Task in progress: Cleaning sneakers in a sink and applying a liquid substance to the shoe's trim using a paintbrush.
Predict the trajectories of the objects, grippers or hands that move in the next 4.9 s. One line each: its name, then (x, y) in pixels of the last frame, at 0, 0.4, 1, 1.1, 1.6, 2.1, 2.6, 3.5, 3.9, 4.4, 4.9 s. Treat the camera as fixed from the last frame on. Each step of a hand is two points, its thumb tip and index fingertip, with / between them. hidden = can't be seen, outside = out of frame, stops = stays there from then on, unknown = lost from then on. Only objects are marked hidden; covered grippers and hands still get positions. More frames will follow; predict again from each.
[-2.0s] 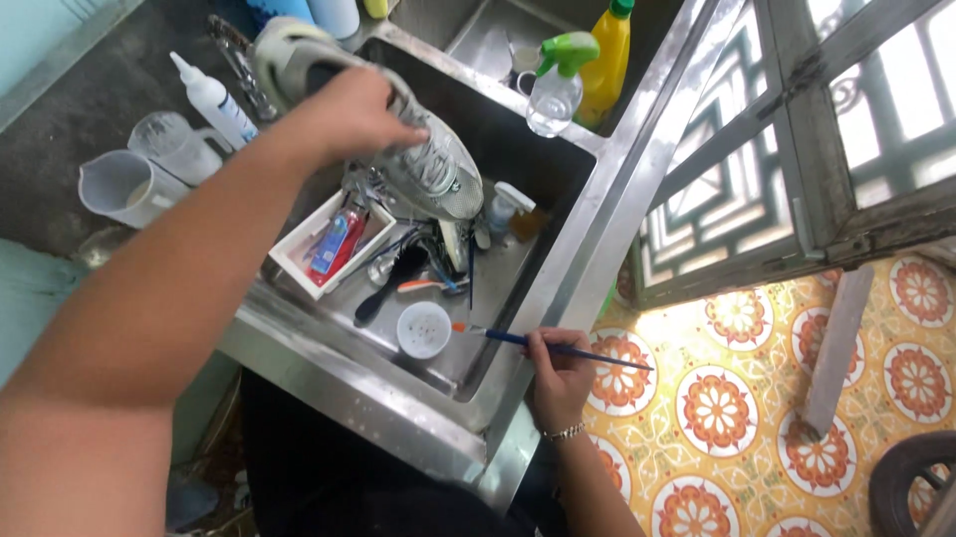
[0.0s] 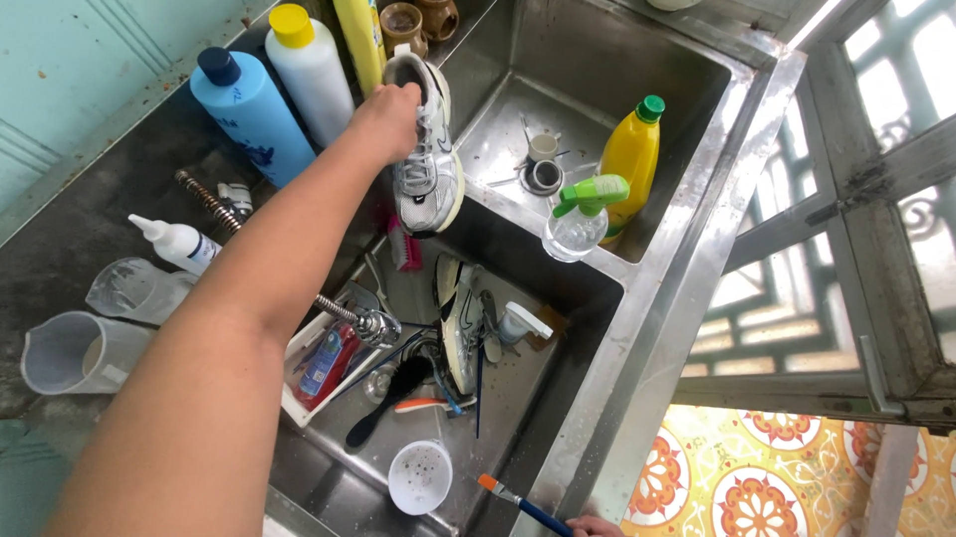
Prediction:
grey and white mesh sneaker: (423, 146) (425, 148) (415, 170) stops
grey and white mesh sneaker: (459, 321) (459, 321) (459, 321) (459, 321) (449, 335) (435, 405) (458, 417) (378, 425) (387, 460) (370, 500) (376, 477)
blue paintbrush with orange bristles: hidden (552, 519) outside outside outside outside outside outside outside outside outside
left hand: (409, 130)/(410, 110) (423, 140)/(420, 112) (504, 312)/(500, 303) (487, 354)/(480, 331) (444, 351)/(437, 338) (389, 468)/(406, 428) (388, 515)/(408, 468) outside outside outside outside

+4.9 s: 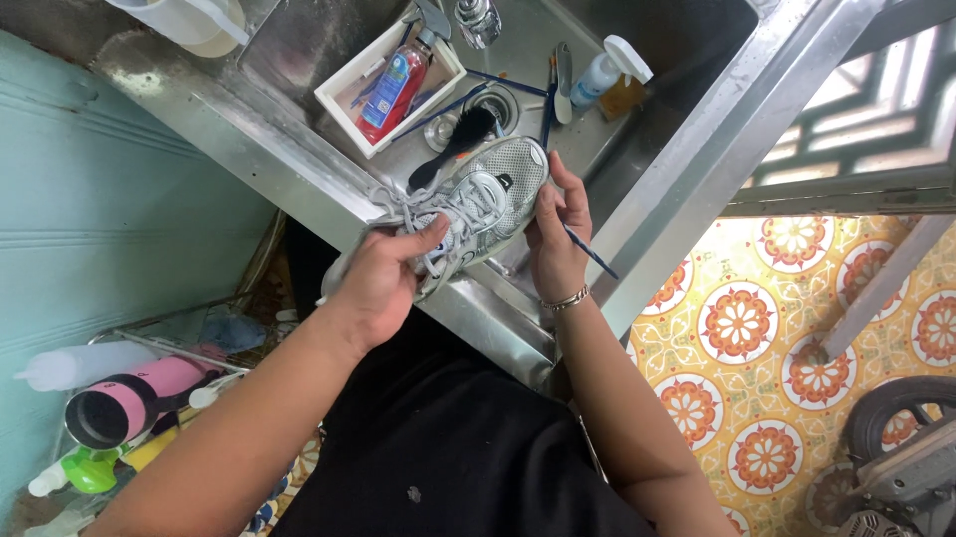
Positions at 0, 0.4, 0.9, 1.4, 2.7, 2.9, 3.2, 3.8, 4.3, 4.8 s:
grey and white mesh sneaker: (448, 221) (411, 198) (199, 98) (114, 119) (166, 98) (162, 96) (158, 102) (158, 105) (160, 103) (150, 146)
blue paintbrush with orange bristles: (571, 234) (558, 199) (639, 35) outside (473, 43) (485, 41) (484, 16) outside outside outside
left hand: (438, 222)/(455, 209) (432, 207)/(452, 181) (296, 118)/(335, 97) (317, 127)/(338, 105) (315, 125)/(340, 102) (313, 124)/(339, 101) (314, 122)/(340, 101) (315, 123)/(341, 102) (319, 122)/(346, 103) (322, 128)/(347, 111)
right hand: (545, 190)/(551, 157) (529, 160)/(535, 122) (647, 18)/outside outside (456, 25)/(468, 23) (448, 18)/(467, 19) (432, 9)/(450, 6) outside outside outside

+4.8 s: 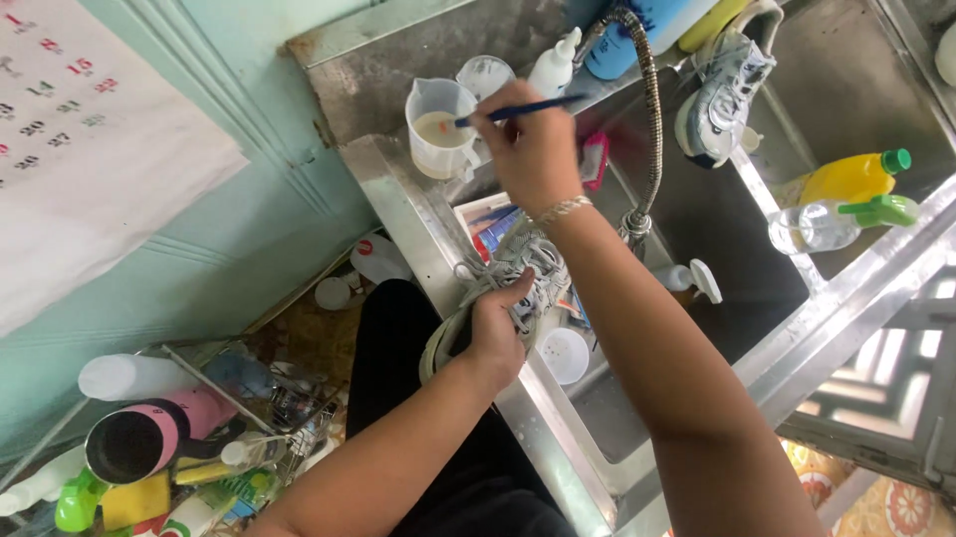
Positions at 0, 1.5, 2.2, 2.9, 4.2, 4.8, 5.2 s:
grey and white mesh sneaker: (511, 295) (528, 280) (529, 278) (526, 278) (532, 282) (536, 278) (554, 287)
blue paintbrush with orange bristles: (515, 110) (734, 262) (705, 176) (742, 150) (722, 189) (728, 291) (705, 385)
left hand: (525, 274)/(541, 265) (521, 267)/(537, 250) (521, 266)/(540, 253) (523, 269)/(538, 255) (503, 253)/(533, 234) (503, 252)/(531, 238) (518, 252)/(552, 246)
right hand: (480, 110)/(493, 104) (696, 240)/(710, 246) (656, 182)/(677, 175) (682, 146)/(706, 148) (668, 189)/(690, 188) (681, 270)/(704, 274) (695, 367)/(702, 371)

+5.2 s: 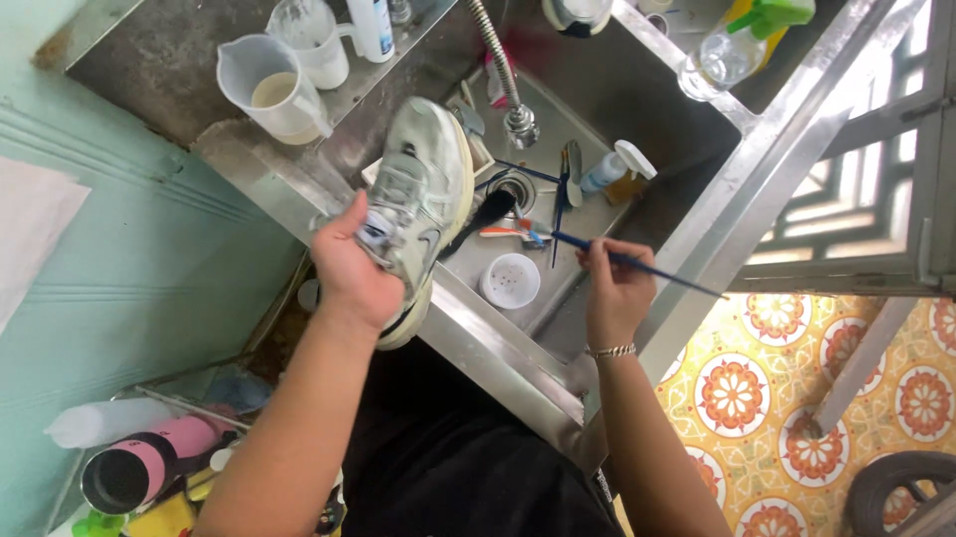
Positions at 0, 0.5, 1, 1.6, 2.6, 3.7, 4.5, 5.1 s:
grey and white mesh sneaker: (411, 209) (480, 167) (524, 249) (528, 249) (395, 204) (405, 195) stops
blue paintbrush with orange bristles: (617, 258) (669, 315) (699, 323) (699, 324) (318, 25) (548, 118) (555, 156) (554, 163)
left hand: (354, 184)/(395, 168) (425, 118)/(468, 110) (480, 209)/(521, 206) (488, 213)/(539, 209) (387, 183)/(401, 164) (381, 174)/(402, 160) stops
right hand: (603, 244)/(611, 246) (649, 299)/(656, 298) (688, 305)/(707, 315) (685, 305)/(706, 318) (298, 20)/(312, 9) (542, 108)/(559, 108) (538, 144)/(554, 143) (535, 146)/(555, 149)

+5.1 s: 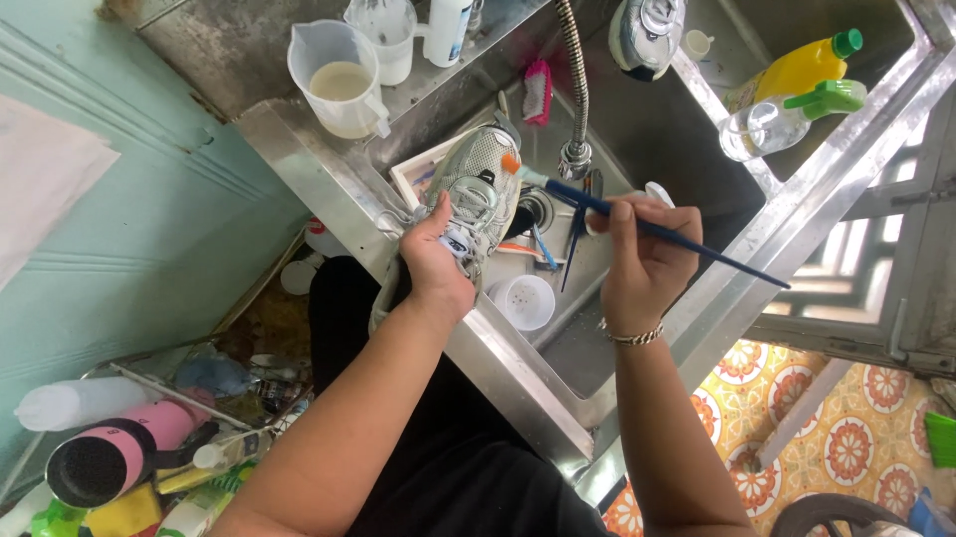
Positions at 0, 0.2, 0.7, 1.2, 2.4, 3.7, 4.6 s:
grey and white mesh sneaker: (463, 213) (466, 210) (466, 211) (466, 217) (462, 221) (464, 214) (818, 273)
blue paintbrush with orange bristles: (642, 225) (652, 228) (655, 238) (660, 226) (635, 125) (706, 239) (644, 335)
left hand: (439, 193)/(461, 178) (438, 192)/(462, 179) (437, 191)/(459, 178) (440, 192)/(459, 177) (456, 198)/(467, 183) (447, 196)/(466, 182) (850, 328)/(823, 311)
right hand: (626, 205)/(646, 211) (640, 210)/(659, 221) (639, 220)/(657, 229) (647, 204)/(663, 215) (618, 111)/(639, 109) (662, 211)/(679, 218) (760, 320)/(781, 287)

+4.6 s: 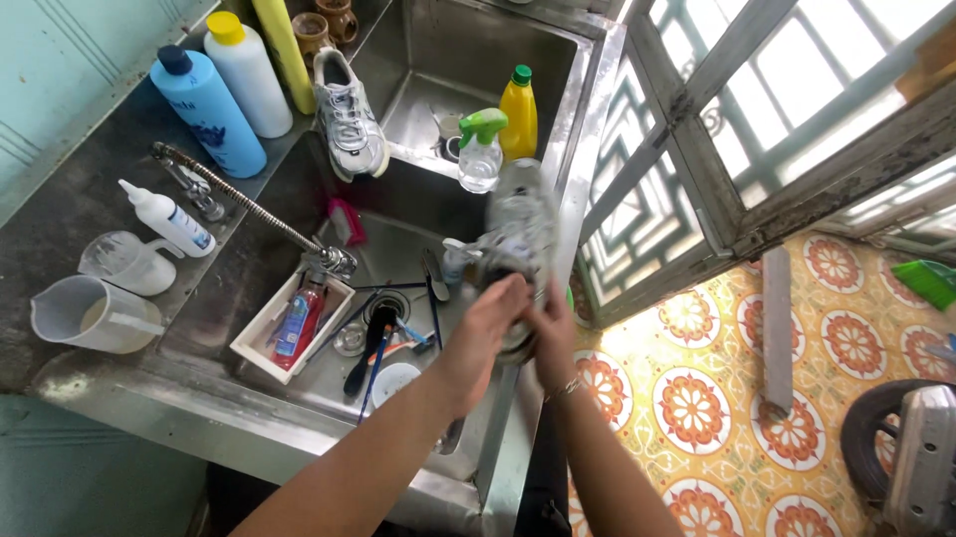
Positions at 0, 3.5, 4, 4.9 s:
left hand: (509, 285)/(522, 278) outside unknown
right hand: (524, 305)/(536, 270) outside outside outside

